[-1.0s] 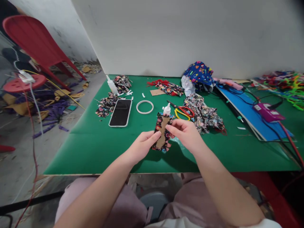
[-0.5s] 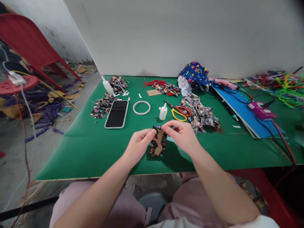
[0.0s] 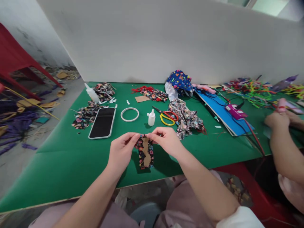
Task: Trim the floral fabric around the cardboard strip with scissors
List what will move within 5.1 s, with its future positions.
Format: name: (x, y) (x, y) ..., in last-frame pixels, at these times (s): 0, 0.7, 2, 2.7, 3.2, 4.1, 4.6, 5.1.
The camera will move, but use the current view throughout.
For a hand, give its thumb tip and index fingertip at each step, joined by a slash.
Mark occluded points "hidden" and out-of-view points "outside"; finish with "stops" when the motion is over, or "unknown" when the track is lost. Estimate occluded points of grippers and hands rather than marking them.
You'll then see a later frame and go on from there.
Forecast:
floral fabric-wrapped cardboard strip: (145, 152) (136, 139) (141, 131) (145, 129) (150, 130) (144, 143) (143, 145) (147, 145)
left hand: (140, 136)/(141, 137) (124, 126)/(123, 127) (127, 128)/(128, 130) (131, 132)/(132, 134) (139, 135)/(140, 134) (144, 139)/(145, 137) (145, 139)/(145, 140) (148, 140)/(147, 142)
right hand: (148, 135)/(149, 140) (148, 137)/(147, 140) (152, 130)/(154, 129) (157, 125)/(157, 130) (160, 124)/(161, 122) (149, 132)/(148, 133) (147, 134)/(149, 136) (149, 131)/(150, 136)

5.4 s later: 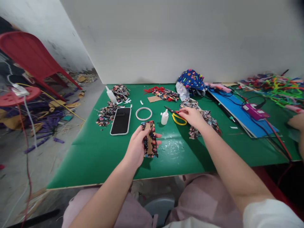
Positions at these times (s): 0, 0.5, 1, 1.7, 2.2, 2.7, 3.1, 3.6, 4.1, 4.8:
floral fabric-wrapped cardboard strip: (150, 139) (146, 140) (138, 140) (147, 143) (156, 140) (157, 145) (158, 142) (158, 136) (162, 151) (121, 122)
scissors with red and yellow handles: (176, 115) (173, 114) (197, 111) (173, 138) (182, 134) (176, 139) (173, 139) (188, 125) (177, 131) (171, 137)
left hand: (150, 128)/(151, 128) (153, 137)/(152, 128) (132, 127)/(151, 121) (149, 131)/(149, 127) (163, 140)/(161, 134) (157, 136)/(157, 131) (157, 135)/(158, 131) (144, 129)/(143, 117) (160, 144)/(165, 142) (144, 134)/(139, 132)
right hand: (179, 112)/(178, 112) (179, 120)/(178, 114) (190, 106)/(191, 113) (173, 160)/(174, 130) (169, 134)/(175, 131) (166, 137)/(172, 135) (172, 141)/(170, 136) (172, 129)/(180, 128) (166, 133)/(168, 135) (167, 140)/(177, 131)

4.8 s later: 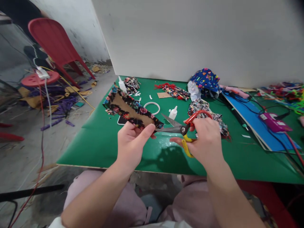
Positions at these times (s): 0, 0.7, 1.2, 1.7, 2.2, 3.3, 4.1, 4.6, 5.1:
floral fabric-wrapped cardboard strip: (132, 110) (138, 112) (139, 112) (141, 112) (141, 112) (142, 112) (142, 112) (143, 113) (145, 113)
left hand: (153, 125)/(148, 123) (153, 128)/(153, 127) (153, 126)/(154, 128) (153, 127)/(154, 125) (153, 126)/(154, 125) (153, 124)/(154, 122) (153, 127)/(152, 131) unknown

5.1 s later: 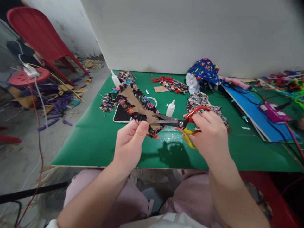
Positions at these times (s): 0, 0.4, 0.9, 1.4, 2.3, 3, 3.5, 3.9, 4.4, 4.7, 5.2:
floral fabric-wrapped cardboard strip: (138, 108) (136, 107) (124, 108) (130, 110) (132, 109) (170, 127) (173, 131) (170, 127) (152, 126) (153, 127) (151, 129)
scissors with red and yellow handles: (182, 124) (196, 119) (184, 124) (184, 123) (194, 120) (211, 114) (207, 115) (212, 113) (195, 120) (192, 124) (178, 130)
left hand: (145, 123)/(147, 133) (144, 119)/(151, 123) (145, 121)/(147, 121) (151, 125)/(155, 123) (150, 121)/(153, 123) (170, 136)/(171, 137) (171, 139)/(173, 124) (169, 136)/(163, 106) (161, 134)/(154, 105) (152, 134)/(154, 110) (150, 137)/(150, 107)
right hand: (183, 125)/(189, 124) (183, 123)/(197, 125) (176, 128)/(190, 125) (178, 126)/(189, 120) (181, 122)/(193, 125) (190, 119)/(185, 113) (184, 120)/(182, 113) (187, 116)/(187, 107) (176, 123)/(175, 115) (176, 139)/(185, 118) (184, 137)/(184, 131)

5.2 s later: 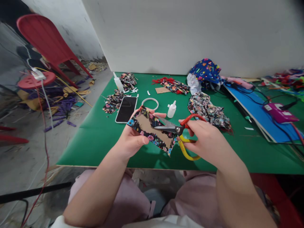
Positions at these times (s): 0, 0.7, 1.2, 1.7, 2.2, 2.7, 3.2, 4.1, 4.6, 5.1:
floral fabric-wrapped cardboard strip: (152, 130) (150, 129) (142, 132) (147, 140) (149, 142) (152, 144) (152, 145) (152, 143) (151, 141) (152, 141)
scissors with red and yellow handles: (180, 130) (178, 131) (191, 127) (192, 136) (191, 136) (192, 140) (193, 136) (191, 139) (191, 138) (188, 139)
left hand: (151, 138)/(151, 108) (150, 136)/(151, 111) (142, 118)/(158, 122) (155, 123)/(166, 136) (158, 125)/(169, 138) (160, 129)/(169, 140) (161, 130)/(168, 144) (161, 128)/(169, 143) (159, 126)/(170, 141) (159, 126)/(169, 141)
right hand: (186, 138)/(185, 132) (188, 134)/(188, 134) (184, 139)/(193, 128) (194, 144)/(202, 133) (194, 140)/(200, 129) (204, 137)/(204, 132) (202, 136)/(206, 129) (201, 134)/(201, 131) (193, 139)/(196, 130) (193, 137)/(200, 133)

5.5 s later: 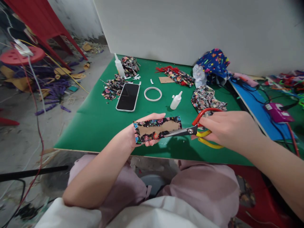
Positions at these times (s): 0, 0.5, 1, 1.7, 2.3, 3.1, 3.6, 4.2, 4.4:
floral fabric-wrapped cardboard strip: (157, 129) (157, 128) (158, 128) (158, 121) (157, 115) (169, 120) (159, 118) (153, 112) (152, 113)
scissors with red and yellow handles: (193, 130) (192, 129) (192, 131) (207, 119) (188, 113) (182, 118) (189, 117) (179, 121) (179, 121)
left hand: (165, 115)/(174, 130) (164, 114)/(172, 129) (165, 114)/(174, 128) (162, 108)/(175, 116) (157, 103)/(166, 104) (169, 114)/(170, 105) (161, 108)/(169, 109) (154, 101)/(160, 102) (153, 99)/(160, 103)
right hand: (199, 132)/(208, 127) (193, 138)/(206, 127) (193, 136)/(209, 131) (192, 129)/(196, 121) (177, 117)/(180, 115) (174, 118)/(174, 120) (175, 120)/(181, 120) (177, 126)/(184, 121) (177, 125)/(184, 121)

